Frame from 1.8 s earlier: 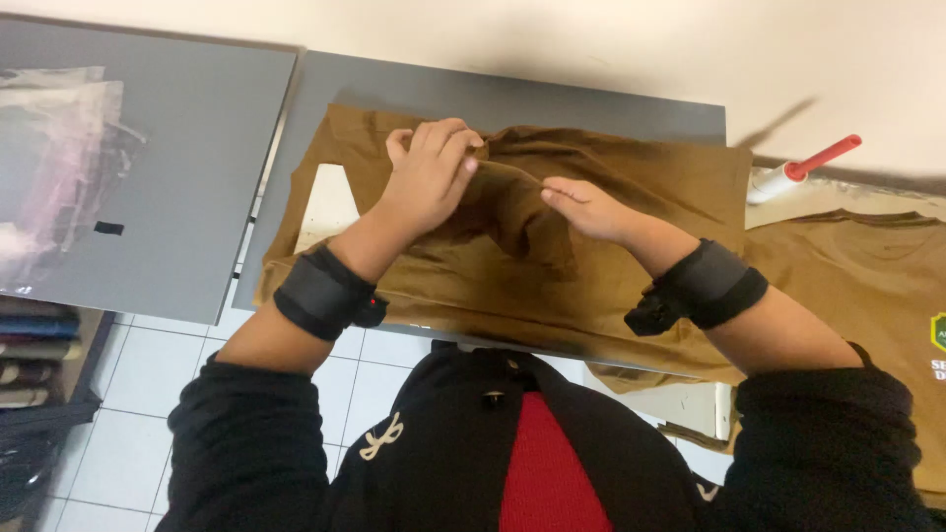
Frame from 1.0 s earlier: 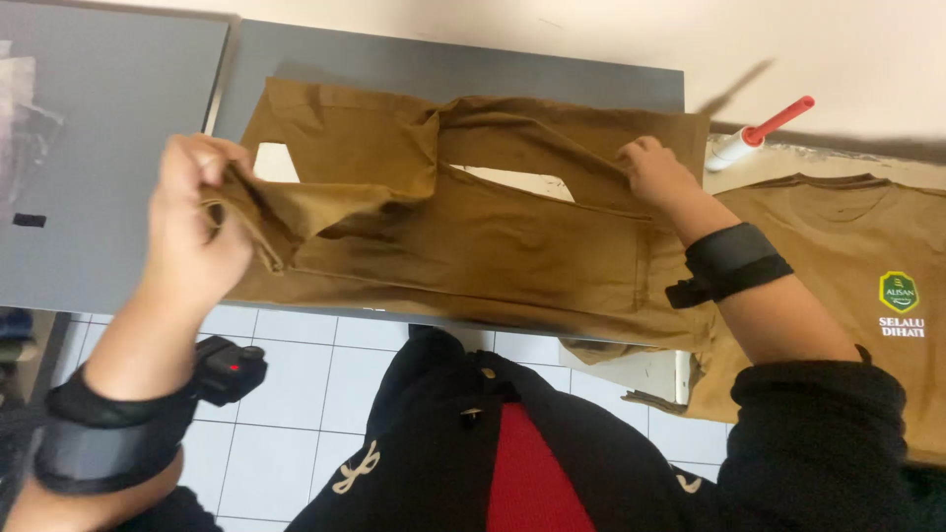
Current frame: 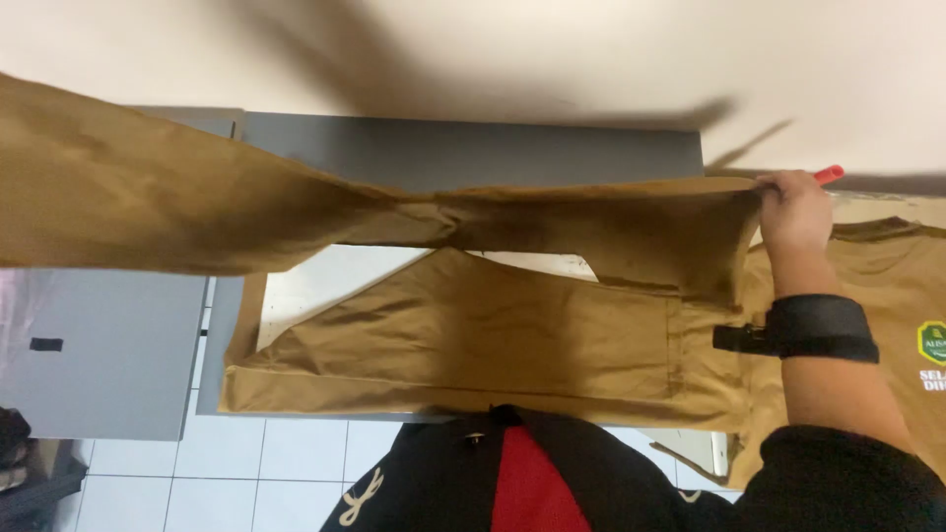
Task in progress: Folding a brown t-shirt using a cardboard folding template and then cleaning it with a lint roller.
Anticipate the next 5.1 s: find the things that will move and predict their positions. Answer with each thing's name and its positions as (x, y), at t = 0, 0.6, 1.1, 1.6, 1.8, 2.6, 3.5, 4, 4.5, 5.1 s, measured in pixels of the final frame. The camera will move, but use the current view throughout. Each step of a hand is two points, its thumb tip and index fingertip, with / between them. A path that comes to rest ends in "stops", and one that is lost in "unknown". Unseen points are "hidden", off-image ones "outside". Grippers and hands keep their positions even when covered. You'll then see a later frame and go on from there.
brown long-sleeved t-shirt: (473, 281) (468, 287) (474, 275) (500, 275) (497, 285) (520, 282) (532, 287) (525, 285) (531, 250) (512, 224)
left hand: (98, 296)/(70, 298) (154, 325)/(140, 319) (147, 392)/(139, 385) (2, 493)/outside (24, 516)/(26, 495) (366, 411)/(411, 336) (363, 280)/(367, 255) (371, 282)/(365, 208) (371, 249)/(367, 182) (348, 277)/(356, 272)
right hand: (769, 191)/(762, 187) (721, 334)/(721, 328) (682, 348)/(695, 307) (621, 353)/(622, 323) (560, 357)/(568, 289) (489, 410)/(505, 339) (681, 319)/(675, 295) (652, 311)/(648, 301) (658, 281)/(660, 272) (771, 352)/(767, 341)

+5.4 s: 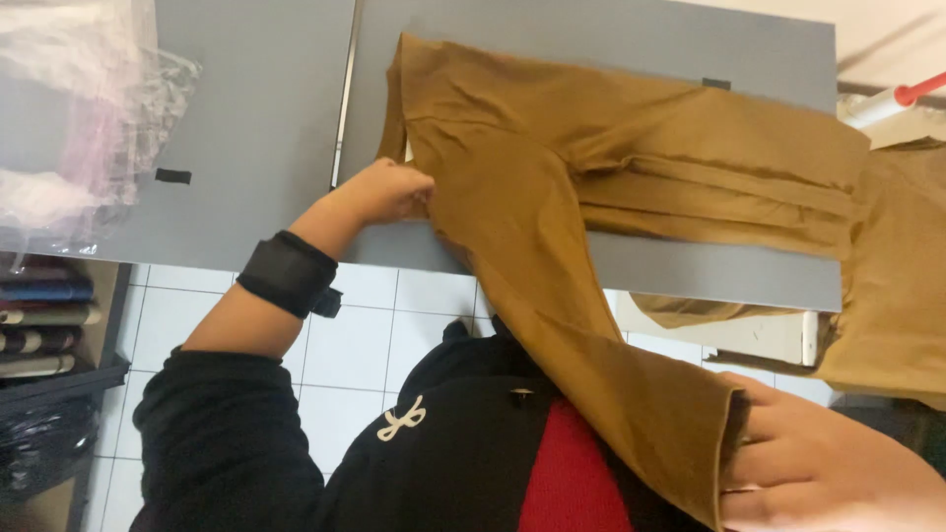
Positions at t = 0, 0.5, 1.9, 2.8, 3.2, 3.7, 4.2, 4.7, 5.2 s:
brown long-sleeved t-shirt: (606, 163) (592, 194) (595, 173) (605, 207) (600, 196) (598, 202) (586, 168) (591, 178) (589, 169)
left hand: (421, 205)/(428, 200) (449, 314)/(492, 303) (274, 244)/(284, 228) (410, 104)/(404, 95) (419, 109)/(417, 89) (452, 190)/(471, 168) (451, 298)/(474, 296) (472, 294)/(485, 284) (425, 287)/(428, 280)
right hand: (867, 462)/(856, 453) outside (764, 340)/(770, 320) (771, 288)/(786, 228) (766, 289)/(779, 231) (766, 284)/(782, 228) (774, 240)/(790, 205) (779, 232)/(789, 204) (801, 210)/(805, 200)

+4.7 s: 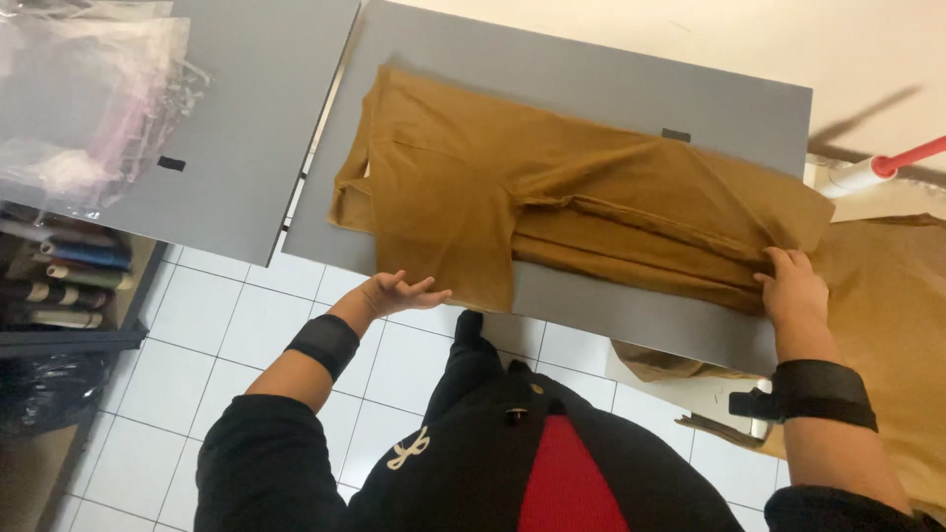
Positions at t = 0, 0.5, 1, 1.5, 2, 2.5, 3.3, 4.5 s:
left hand: (442, 299)/(451, 289) (388, 283)/(389, 277) (303, 90)/(283, 96) (304, 23)/(310, 39) (335, 312)/(351, 283) (335, 281)/(355, 265) (336, 286)/(330, 274) (447, 325)/(486, 276)
right hand: (756, 272)/(769, 245) (781, 252)/(786, 243) (871, 193)/(873, 186) (909, 226)/(900, 212) (789, 278)/(794, 261) (803, 258)/(805, 243) (763, 277)/(761, 239) (486, 346)/(507, 323)

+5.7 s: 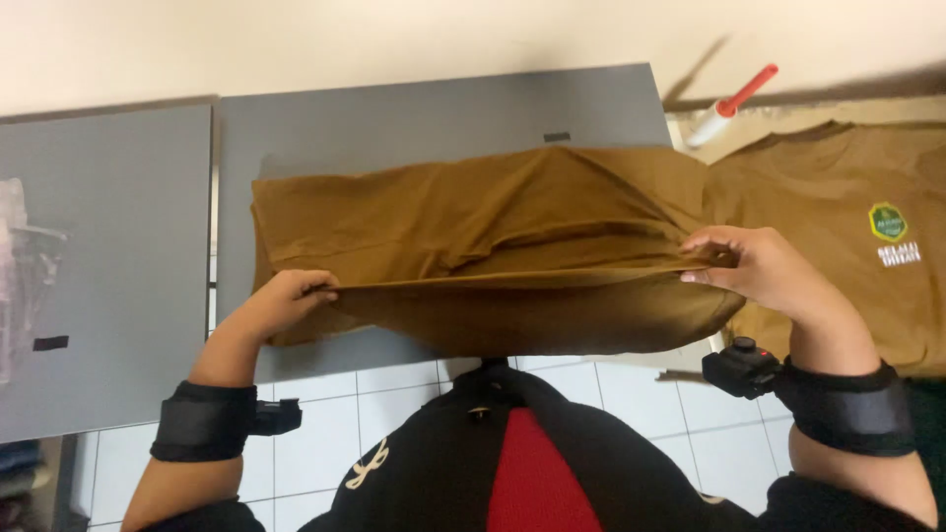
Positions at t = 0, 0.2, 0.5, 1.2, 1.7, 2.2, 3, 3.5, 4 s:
brown long-sleeved t-shirt: (488, 244) (488, 232) (483, 228) (508, 226) (507, 213) (496, 218) (496, 218) (502, 221) (544, 206)
white cardboard folding template: hidden hidden (305, 248) (305, 248) (305, 248) (305, 248) (305, 248) (312, 287) (390, 174)
left hand: (338, 297)/(339, 290) (337, 219)/(339, 213) (331, 213)/(320, 203) (326, 238)/(335, 216) (367, 278)/(376, 231) (319, 351)/(294, 294) (281, 353)/(281, 337) (278, 344)/(271, 321) (269, 331)/(262, 319)
right hand: (692, 276)/(687, 252) (662, 202)/(667, 182) (643, 203)/(659, 193) (675, 199)/(686, 182) (648, 255)/(652, 212) (601, 292)/(612, 236) (401, 339)/(416, 269) (422, 335)/(403, 289) (510, 264)/(497, 251)

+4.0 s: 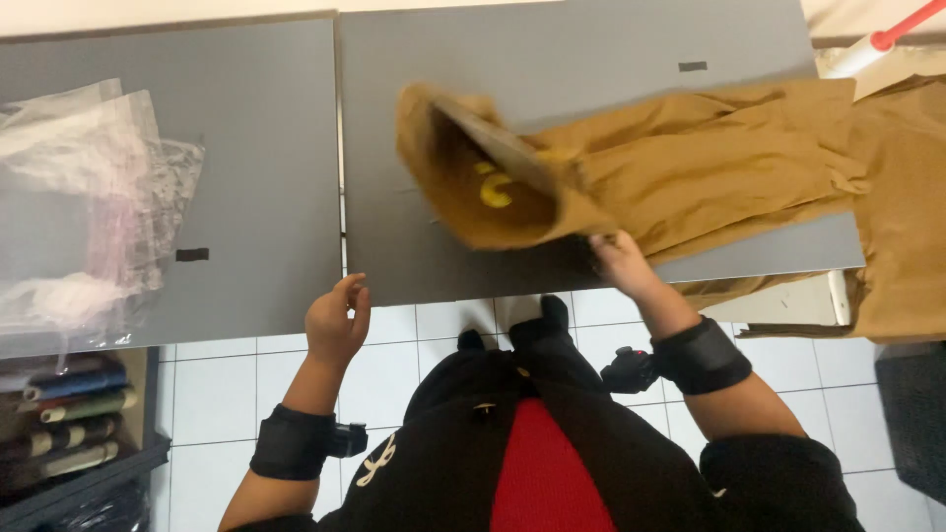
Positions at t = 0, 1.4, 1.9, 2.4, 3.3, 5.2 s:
brown long-sleeved t-shirt: (643, 174) (667, 170) (618, 200) (602, 206) (573, 221) hidden
white cardboard folding template: (488, 136) hidden (422, 241) (401, 243) (356, 233) (192, 209)
left hand: (367, 289)/(361, 278) (355, 271)/(350, 246) (409, 295)/(404, 263) (388, 262)/(382, 260) (350, 230)/(335, 234) outside
right hand: (600, 235)/(584, 220) (568, 280)/(563, 252) (572, 285)/(562, 243) (824, 227)/(849, 215) (785, 243)/(821, 244) unknown

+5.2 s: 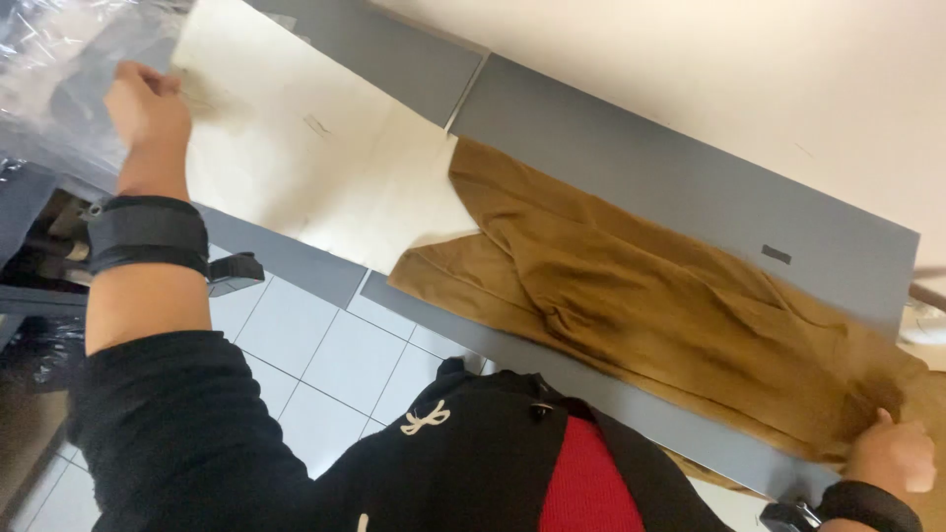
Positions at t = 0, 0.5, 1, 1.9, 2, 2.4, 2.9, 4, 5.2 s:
brown long-sleeved t-shirt: hidden hidden (687, 291) (651, 270) (664, 264) (658, 259) (645, 263) (668, 308) (672, 311)
white cardboard folding template: (318, 148) (308, 130) (297, 111) (297, 111) (297, 111) (297, 111) (297, 111) hidden hidden

